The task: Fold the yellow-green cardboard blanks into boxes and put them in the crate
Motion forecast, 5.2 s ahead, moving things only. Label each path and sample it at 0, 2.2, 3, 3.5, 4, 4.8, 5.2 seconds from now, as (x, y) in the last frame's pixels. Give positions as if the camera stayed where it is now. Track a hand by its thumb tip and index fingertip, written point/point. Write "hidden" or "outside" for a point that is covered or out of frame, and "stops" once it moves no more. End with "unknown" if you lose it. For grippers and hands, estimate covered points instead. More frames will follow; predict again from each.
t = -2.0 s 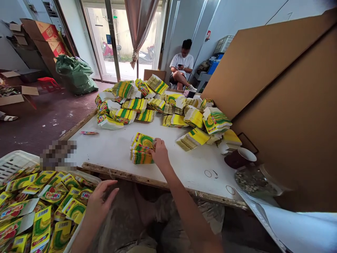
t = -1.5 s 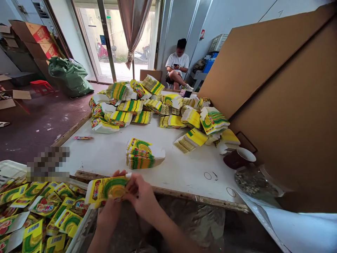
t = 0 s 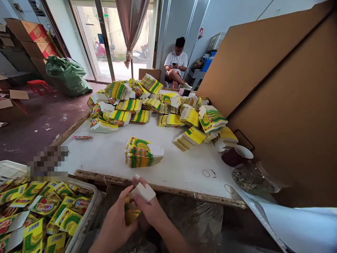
yellow-green cardboard box blank: (142, 146) (139, 147) (130, 158) (112, 207) (100, 204) (129, 200) (135, 202)
left hand: (134, 216)/(132, 187) (73, 206)/(70, 201) (121, 195)/(118, 182) unknown
right hand: (136, 195)/(136, 178) (144, 154)/(143, 147) (141, 165)/(140, 156) (119, 205)/(127, 195) (110, 227)/(115, 201) (140, 196)/(130, 200) (145, 190)/(140, 179)

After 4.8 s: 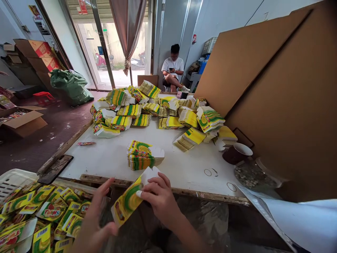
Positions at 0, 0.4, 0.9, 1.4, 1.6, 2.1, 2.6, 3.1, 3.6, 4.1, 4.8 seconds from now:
yellow-green cardboard box blank: (133, 197) (138, 199) (138, 204) (132, 192) (131, 194) (111, 193) hidden hidden hidden hidden hidden
yellow-green cardboard box blank: (143, 148) (143, 148) (143, 148) (143, 148) (143, 148) (143, 148) (140, 149) (140, 149) (110, 190) (119, 193) (131, 195)
left hand: (119, 219)/(113, 180) (140, 211)/(132, 186) (139, 216)/(139, 193) (127, 195)/(117, 188) (123, 193)/(114, 186) (101, 193)/(90, 187) (91, 203)/(86, 198) (121, 198)/(117, 192) (106, 187)/(112, 177) (113, 193)/(117, 188) (137, 206)/(131, 184)
right hand: (144, 195)/(134, 199) (148, 189)/(142, 179) (133, 206)/(131, 185) (144, 194)/(138, 184) (143, 197)/(137, 194) (134, 197)/(138, 173) (147, 157)/(147, 148) (146, 157)/(145, 149) (124, 205)/(122, 185) (122, 208)/(125, 197) (138, 197)/(142, 174)

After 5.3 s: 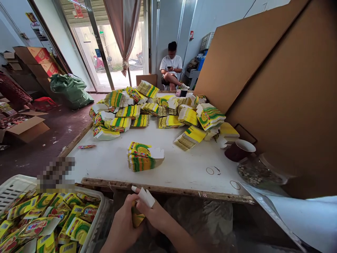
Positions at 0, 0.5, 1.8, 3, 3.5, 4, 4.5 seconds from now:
yellow-green cardboard box blank: (140, 209) (132, 196) (130, 205) hidden hidden hidden hidden
yellow-green cardboard box blank: (143, 149) (143, 149) (143, 149) (143, 150) (140, 150) (112, 190) (117, 194)
left hand: (138, 220)/(140, 199) (134, 203)/(121, 190) (123, 195)/(115, 187) (76, 206)/(70, 202) (111, 199)/(109, 194) (112, 196)/(118, 181) (116, 193)/(116, 192)
right hand: (137, 203)/(132, 189) (147, 202)/(138, 191) (136, 219)/(136, 204) (152, 154)/(150, 149) (146, 158)/(144, 152) (125, 199)/(126, 180) (125, 206)/(129, 201)

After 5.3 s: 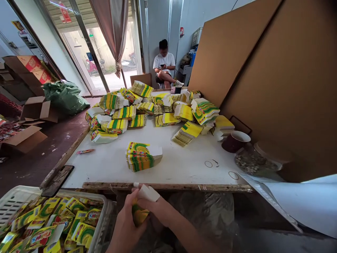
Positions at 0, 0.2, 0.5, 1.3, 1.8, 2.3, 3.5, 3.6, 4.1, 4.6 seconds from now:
yellow-green cardboard box blank: (141, 207) (140, 208) (134, 205) (132, 196) (133, 194) hidden hidden hidden hidden hidden
yellow-green cardboard box blank: (141, 149) (141, 149) (141, 149) (141, 149) (141, 149) (139, 148) (123, 191) (124, 193) (133, 200) (143, 204)
left hand: (140, 214)/(136, 191) (139, 216)/(139, 197) (138, 203)/(124, 186) (127, 196)/(119, 190) (129, 192)/(124, 188) (55, 221)/(41, 222) (124, 196)/(117, 190) (123, 194)/(118, 191) (135, 224)/(125, 189) (147, 214)/(140, 191)
right hand: (138, 199)/(135, 185) (138, 201)/(134, 188) (141, 206)/(128, 192) (142, 201)/(138, 194) (140, 198)/(137, 184) (148, 153)/(147, 147) (134, 206)/(133, 198) (135, 202)/(132, 200) (140, 201)/(136, 208) (136, 199)/(131, 189)

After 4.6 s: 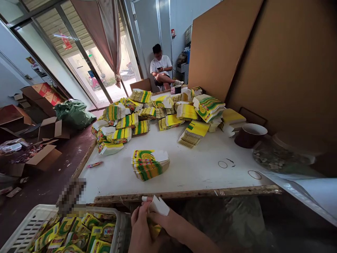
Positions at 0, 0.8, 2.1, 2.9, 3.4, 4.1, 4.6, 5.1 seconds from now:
yellow-green cardboard box blank: (155, 219) (146, 207) hidden hidden hidden hidden hidden hidden
yellow-green cardboard box blank: (147, 156) (147, 156) (145, 157) (148, 162) (146, 162) (134, 164) (135, 164) (135, 178)
left hand: (162, 229)/(151, 203) (142, 215)/(133, 208) unknown
right hand: (147, 213)/(141, 202) (155, 209)/(147, 192) (152, 160)/(150, 154) (153, 163)/(151, 160) (154, 166)/(151, 157) (149, 168)/(148, 162) (147, 172)/(150, 162) (146, 182)/(149, 177)

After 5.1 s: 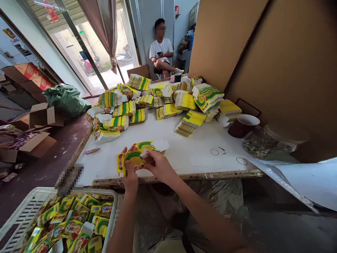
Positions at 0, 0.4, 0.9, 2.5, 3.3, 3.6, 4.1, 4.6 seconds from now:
yellow-green cardboard box blank: (131, 162) (130, 166) (132, 171) (151, 188) (138, 184) (141, 178) (117, 183) hidden
left hand: (126, 159)/(124, 148) (126, 164)/(122, 153) (128, 167)/(131, 159) (152, 199)/(151, 185) (129, 182)/(123, 175) (134, 181)/(134, 178) (110, 190)/(109, 190) (99, 200)/(91, 195)
right hand: (142, 166)/(145, 161) (145, 172)/(146, 166) (143, 183)/(146, 172) (146, 188)/(142, 174) (153, 194)/(146, 186) (152, 184)/(149, 181) (145, 178)/(146, 157) (153, 152)/(151, 143)

